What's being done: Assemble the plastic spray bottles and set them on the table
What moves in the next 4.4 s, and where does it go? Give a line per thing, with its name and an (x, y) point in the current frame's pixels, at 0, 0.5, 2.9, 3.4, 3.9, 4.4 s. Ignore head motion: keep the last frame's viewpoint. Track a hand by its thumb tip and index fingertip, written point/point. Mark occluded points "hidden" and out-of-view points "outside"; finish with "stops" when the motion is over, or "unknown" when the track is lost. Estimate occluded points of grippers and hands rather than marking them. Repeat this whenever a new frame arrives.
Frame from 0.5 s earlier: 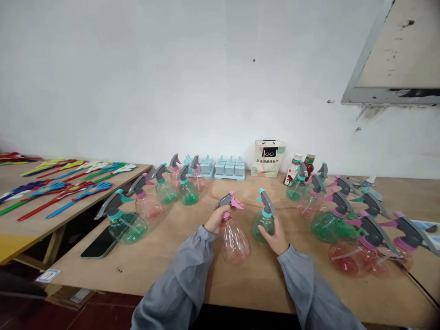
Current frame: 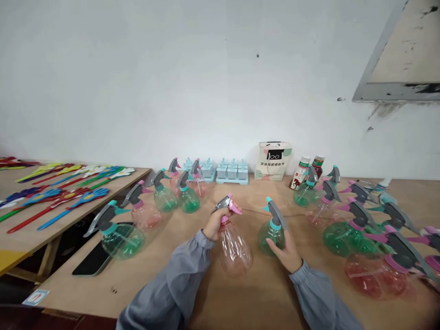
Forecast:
pink spray bottle: hidden (193, 230) (174, 218) stops
green spray bottle with teal collar: (272, 234) (272, 235) (235, 249) (236, 243) (239, 249) (240, 248)
pink spray bottle: (377, 272) (377, 272) (345, 266) (271, 214) stops
right hand: (268, 237)/(273, 222) (268, 240)/(273, 224) (326, 260)/(349, 254) (265, 216)/(274, 202) stops

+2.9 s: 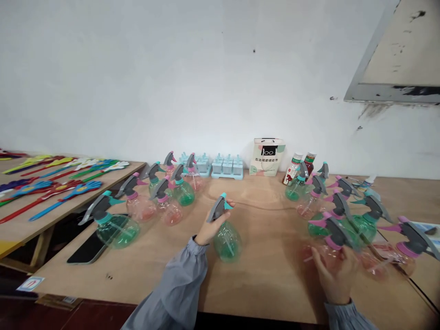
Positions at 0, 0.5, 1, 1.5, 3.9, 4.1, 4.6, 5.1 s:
green spray bottle with teal collar: (227, 237) (228, 232) (231, 236) (231, 236) (148, 232) stops
pink spray bottle: (329, 254) (263, 207) (263, 209) (264, 209) (257, 214) (253, 220) (233, 231) (232, 227)
green spray bottle with pink collar: (327, 221) (327, 221) (327, 221) (327, 221) (327, 221) (327, 221) (327, 221) (308, 218)
left hand: (231, 211)/(231, 202) (228, 204)/(232, 200) (228, 206)/(233, 203) (230, 207)/(235, 202) (186, 216)/(189, 216) (244, 218)/(233, 198) (238, 205)/(235, 192) (228, 202)/(231, 194)
right hand: (311, 248)/(332, 242) (257, 209)/(266, 197) (257, 211)/(267, 198) (258, 212)/(267, 199) (257, 217)/(261, 203) (248, 225)/(252, 208) (313, 221)/(325, 212) (299, 209)/(307, 206)

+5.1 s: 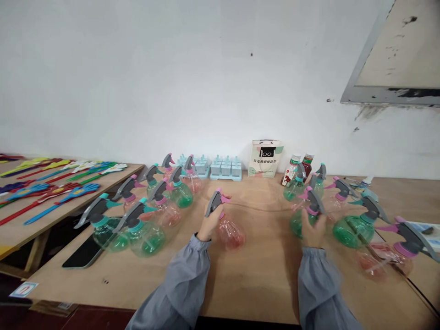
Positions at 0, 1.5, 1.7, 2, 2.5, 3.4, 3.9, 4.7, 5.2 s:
pink spray bottle: (230, 229) (226, 223) (225, 221) (225, 220) (219, 209) (213, 185) (211, 178) stops
green spray bottle with pink collar: (306, 219) (262, 207) (262, 207) (262, 206) (261, 207) (261, 208) (262, 208) (236, 218) (231, 217)
pink spray bottle: (307, 196) (307, 196) (307, 196) (307, 196) (307, 196) (307, 196) (307, 196) (307, 196) (277, 204)
left hand: (226, 204)/(229, 196) (231, 199)/(236, 197) (231, 198)/(236, 196) (233, 200)/(240, 197) (228, 193)/(231, 188) unknown
right hand: (297, 210)/(305, 207) (258, 209)/(266, 197) (258, 209)/(265, 197) (258, 210)/(266, 197) (257, 210)/(266, 197) (257, 210)/(266, 197) (257, 211)/(265, 198) (290, 203)/(301, 196) (271, 209)/(284, 198)

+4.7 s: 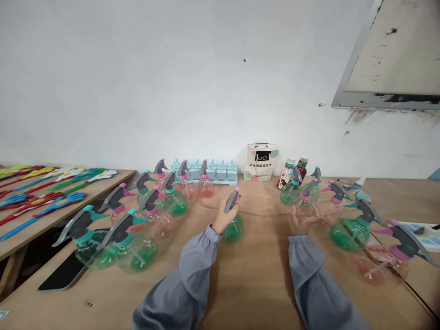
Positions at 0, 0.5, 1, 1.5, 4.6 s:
green spray bottle with pink collar: (232, 225) (227, 225) (231, 226) (236, 226) (199, 199)
pink spray bottle: (301, 211) (274, 210) (266, 214) (266, 215) (232, 230)
left hand: (240, 205)/(241, 196) (228, 200)/(233, 193) unknown
right hand: (287, 208)/(298, 200) (268, 214)/(280, 202) (258, 220)/(269, 206) (258, 220)/(268, 206) (287, 191)/(302, 192)

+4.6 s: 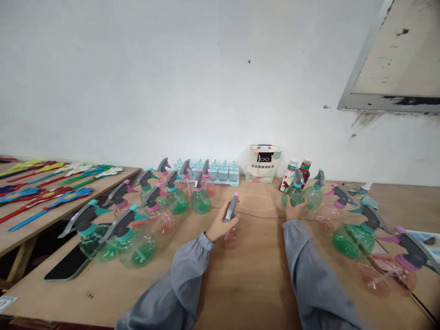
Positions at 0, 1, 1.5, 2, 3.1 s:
pink spray bottle: (230, 231) (224, 236) (225, 235) (222, 238) (198, 235)
green spray bottle with teal collar: (294, 195) (263, 226) stops
left hand: (240, 217)/(239, 201) (226, 211)/(227, 210) (225, 210)/(222, 216) (225, 213)/(216, 218) (204, 214)/(206, 206)
right hand: (289, 194)/(304, 195) (260, 236)/(268, 219) stops

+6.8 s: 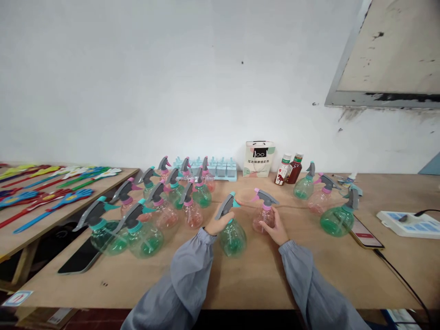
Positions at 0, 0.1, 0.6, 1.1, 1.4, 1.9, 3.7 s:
green spray bottle with teal collar: (232, 235) (233, 237) (229, 239) (222, 239) (186, 244) (176, 242) (176, 239)
pink spray bottle: (265, 217) (265, 217) (264, 218) (264, 217) (265, 217) (265, 216) (232, 235)
left hand: (235, 211)/(239, 207) (234, 213)/(237, 214) (235, 217)/(239, 217) (227, 218)/(232, 211) (190, 222)/(190, 216) (182, 222)/(178, 218) (241, 214)/(243, 205)

